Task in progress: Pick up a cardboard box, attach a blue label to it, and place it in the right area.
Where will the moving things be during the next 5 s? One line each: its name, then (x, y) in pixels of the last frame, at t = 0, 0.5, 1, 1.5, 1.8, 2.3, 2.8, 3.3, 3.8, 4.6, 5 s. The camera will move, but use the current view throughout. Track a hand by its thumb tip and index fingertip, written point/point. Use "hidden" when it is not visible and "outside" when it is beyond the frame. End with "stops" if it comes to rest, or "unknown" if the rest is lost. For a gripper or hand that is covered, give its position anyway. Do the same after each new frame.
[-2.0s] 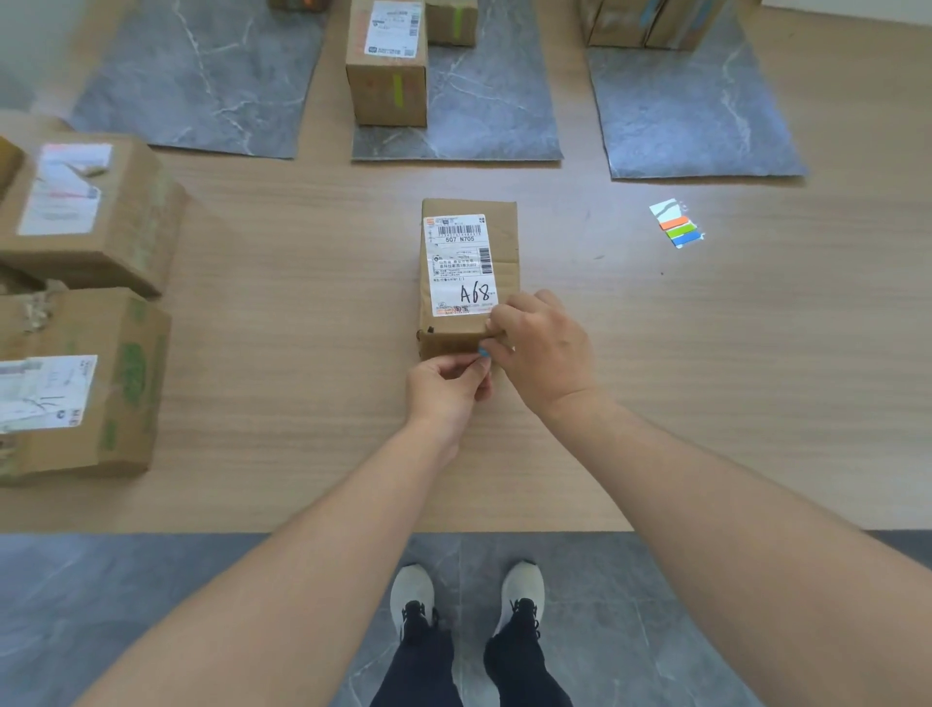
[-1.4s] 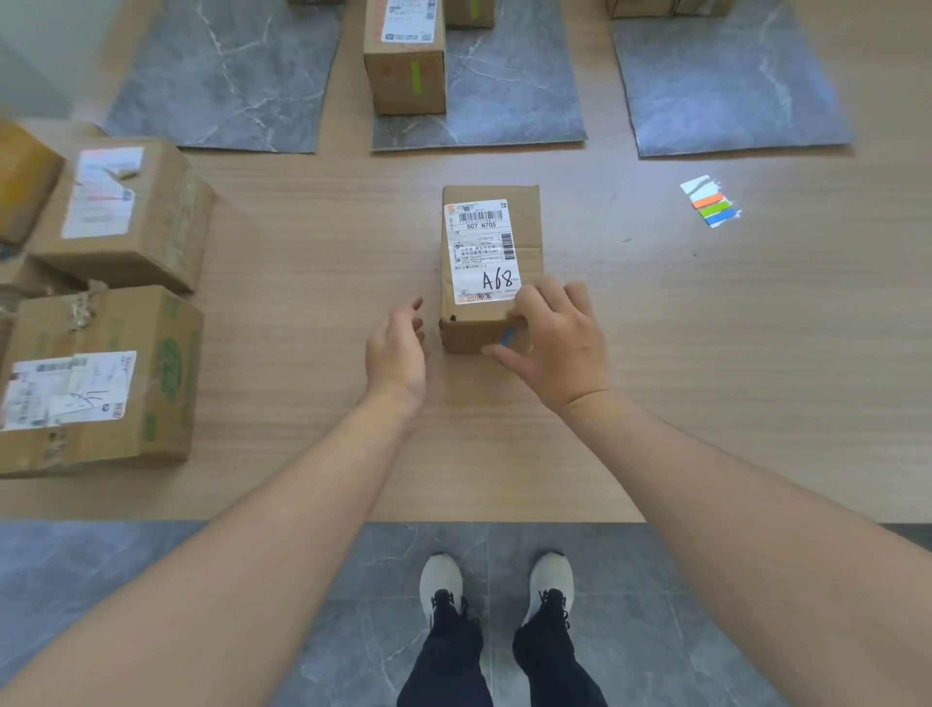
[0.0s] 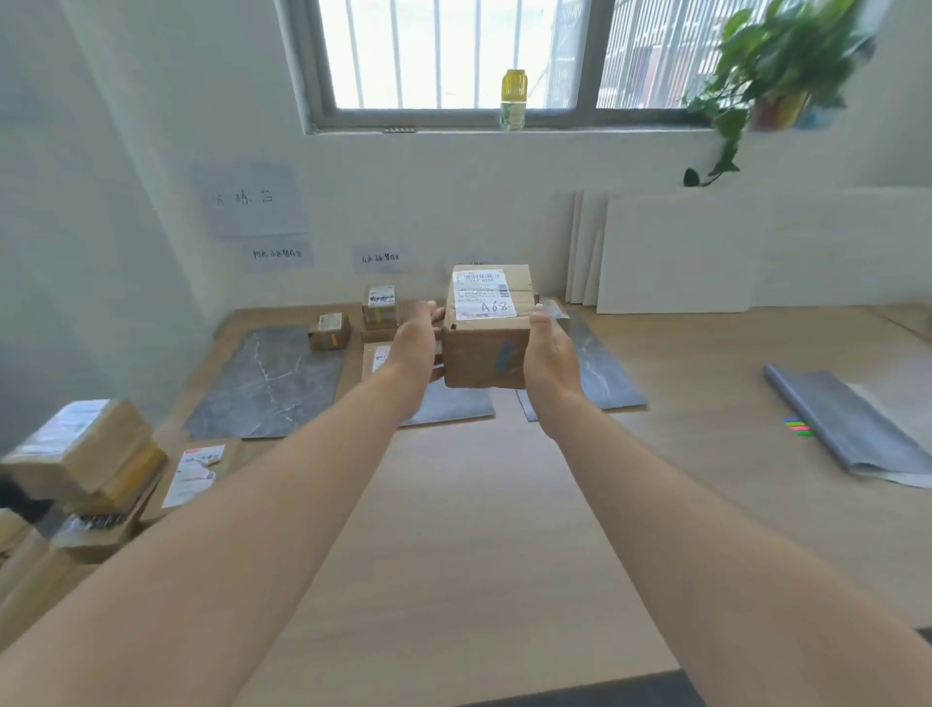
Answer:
cardboard box marked A68: (488, 324) (548, 314) (549, 332) (537, 354) (531, 355) stops
left hand: (430, 305)/(460, 312) (529, 301)/(548, 307) (542, 320)/(555, 322) (530, 343)/(541, 343) (525, 346)/(536, 345) (524, 340)/(517, 349) (540, 306)/(529, 316) (527, 255)/(529, 266) (497, 259)/(498, 281) (67, 523)/(120, 525) outside/(42, 609)
right hand: (541, 309)/(511, 312) (596, 297)/(575, 297) (583, 328)/(572, 319) (564, 346)/(555, 343) (562, 351)/(552, 346) (574, 351)/(567, 346) (598, 315)/(586, 318) (605, 264)/(581, 280) (584, 265)/(557, 281) (233, 461)/(229, 490) (170, 539)/(163, 553)

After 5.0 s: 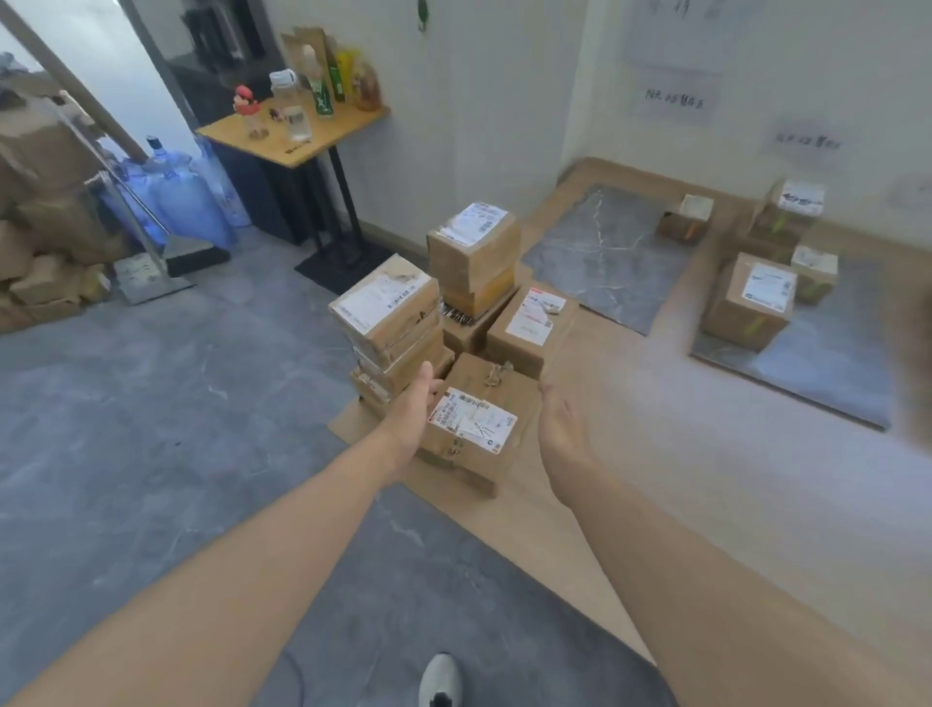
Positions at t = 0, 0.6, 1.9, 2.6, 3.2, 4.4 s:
wide taped cardboard box with green print: (478, 421) (477, 421) (815, 499) (805, 536) (797, 522) (797, 522)
left hand: (428, 366)/(448, 382) (424, 388)/(433, 407) (778, 451)/(798, 497) (778, 504)/(765, 520) outside/(928, 473) outside
right hand: (555, 387)/(537, 392) (528, 441)/(503, 439) outside/(894, 531) (927, 588)/(901, 587) outside outside

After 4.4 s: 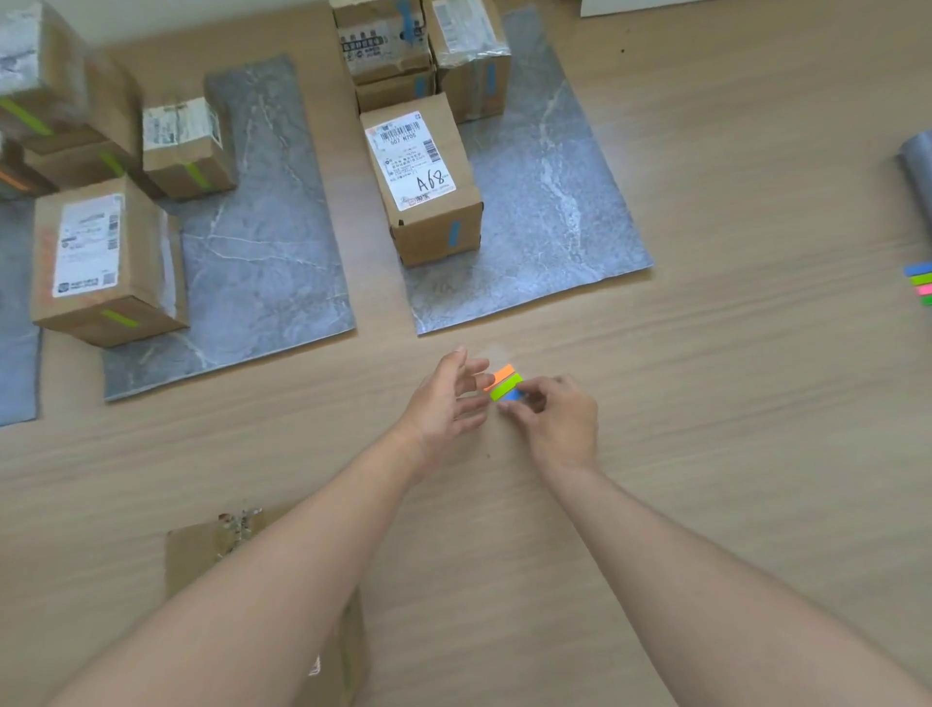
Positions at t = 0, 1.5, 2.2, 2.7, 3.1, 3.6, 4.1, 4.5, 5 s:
blue sticky label: hidden hidden (509, 394) (551, 348) (455, 367) (358, 477) (402, 542) (408, 514) (472, 425)
left hand: (461, 350)/(492, 365) (463, 350)/(496, 377) (486, 347)/(503, 390) (499, 379)/(504, 394) (440, 484)/(451, 490) outside outside outside outside
right hand: (500, 406)/(514, 394) (514, 408)/(520, 407) (521, 401)/(517, 395) (578, 387)/(591, 376) (456, 494)/(456, 486) outside outside outside outside

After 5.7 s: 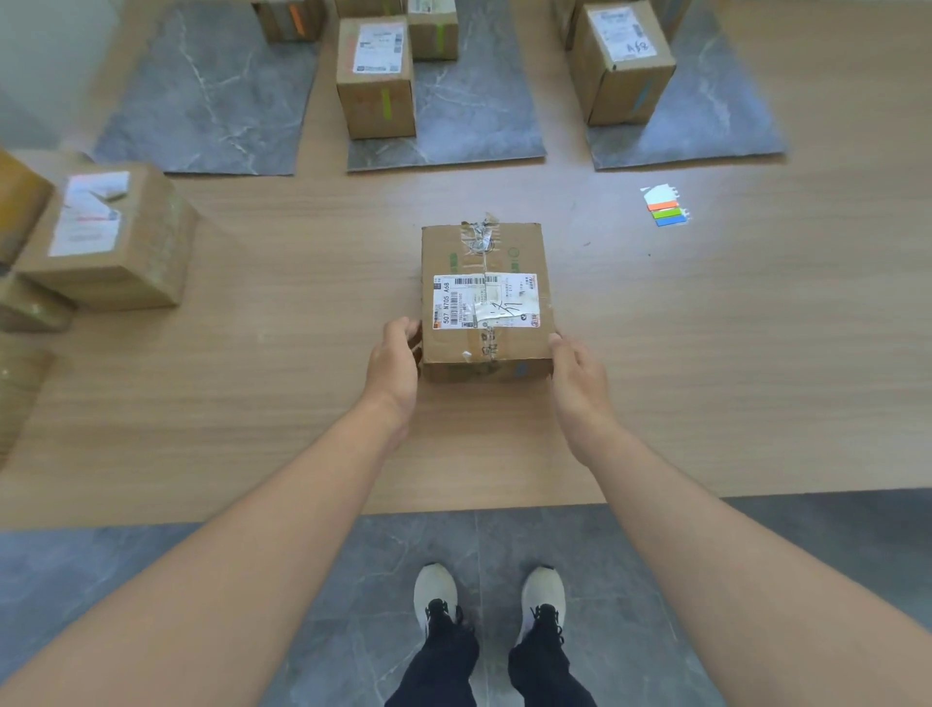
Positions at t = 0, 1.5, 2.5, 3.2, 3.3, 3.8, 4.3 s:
wide taped cardboard box with green print: (485, 300) outside outside (700, 84) (691, 87) (715, 65) (710, 74)
left hand: (408, 324)/(441, 330) outside outside (731, 38)/(720, 57) (733, 39)/(706, 67) (717, 18)/(687, 60) outside
right hand: (557, 340)/(531, 341) outside outside (812, 40)/(778, 53) (799, 44)/(774, 57) outside/(797, 28) outside

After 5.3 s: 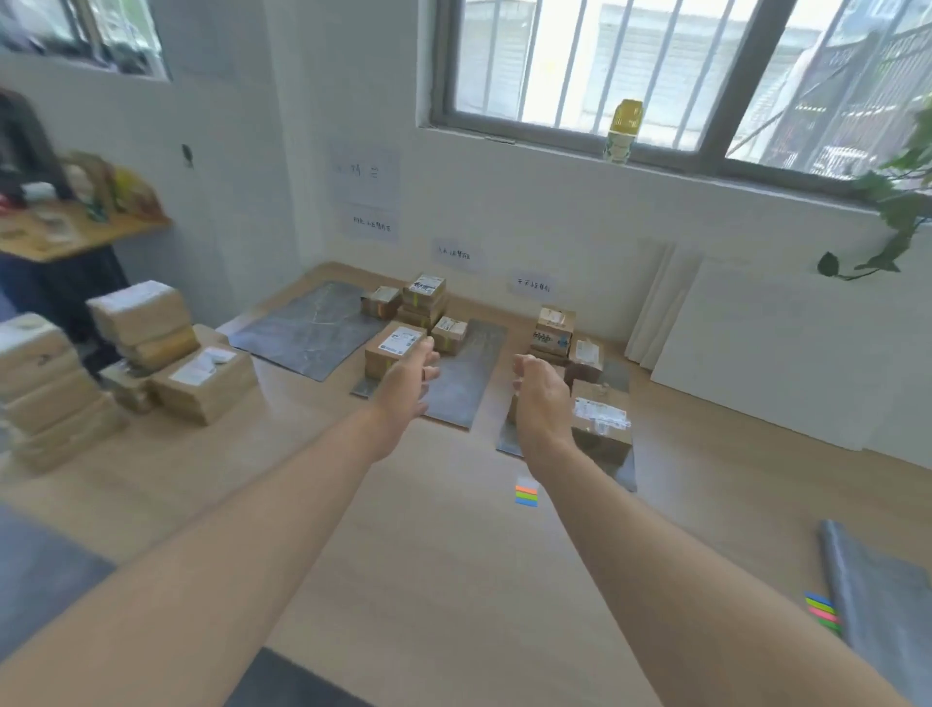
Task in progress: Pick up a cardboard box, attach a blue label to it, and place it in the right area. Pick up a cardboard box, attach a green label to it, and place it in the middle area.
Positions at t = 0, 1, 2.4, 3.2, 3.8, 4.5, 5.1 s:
cardboard box with torn red-and-white shipping label: (205, 382) (205, 382) (240, 373) (375, 444) (392, 477) stops
left hand: (430, 343)/(441, 359) (66, 351)/(95, 365) (187, 338)/(203, 363) (326, 412)/(340, 429) (346, 449)/(357, 465) (428, 406)/(443, 423) (490, 453)/(501, 474)
right hand: (529, 363)/(511, 380) (170, 346)/(159, 355) (239, 375)/(231, 377) (380, 454)/(372, 445) (396, 483)/(393, 475) (502, 502)/(504, 498) (524, 508)/(522, 498)

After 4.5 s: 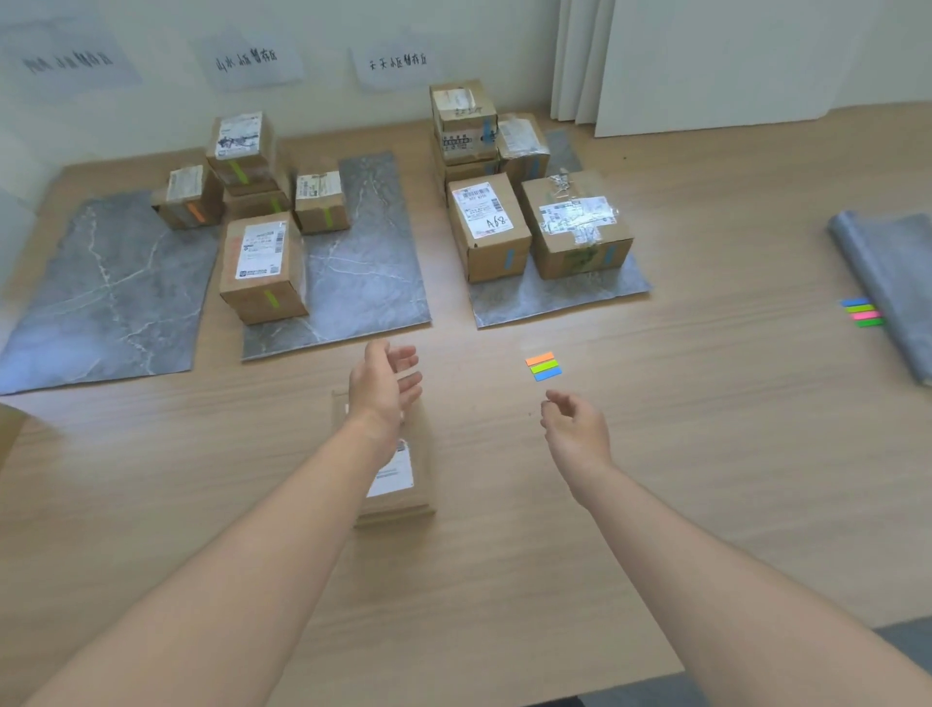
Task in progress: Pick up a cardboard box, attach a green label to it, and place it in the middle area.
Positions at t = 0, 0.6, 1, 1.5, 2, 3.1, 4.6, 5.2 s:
cardboard box with torn red-and-white shipping label: (390, 464) (390, 464) (390, 464) (390, 464) (390, 464) (390, 464) (370, 451) (263, 372)
green sticky label: hidden hidden hidden (542, 361) (597, 336) (405, 542) (388, 527) (388, 527)
left hand: (385, 344)/(418, 353) (491, 347)/(515, 363) (495, 337)/(518, 352) (511, 333)/(535, 355) (537, 337)/(546, 362) (407, 545)/(407, 547) (291, 489)/(329, 485) (5, 427)/(157, 413)
right hand: (548, 408)/(544, 398) (558, 384)/(548, 373) (526, 368)/(545, 364) (545, 369)/(542, 367) (612, 348)/(613, 340) (469, 523)/(432, 487) (406, 483)/(385, 491) (269, 440)/(250, 433)

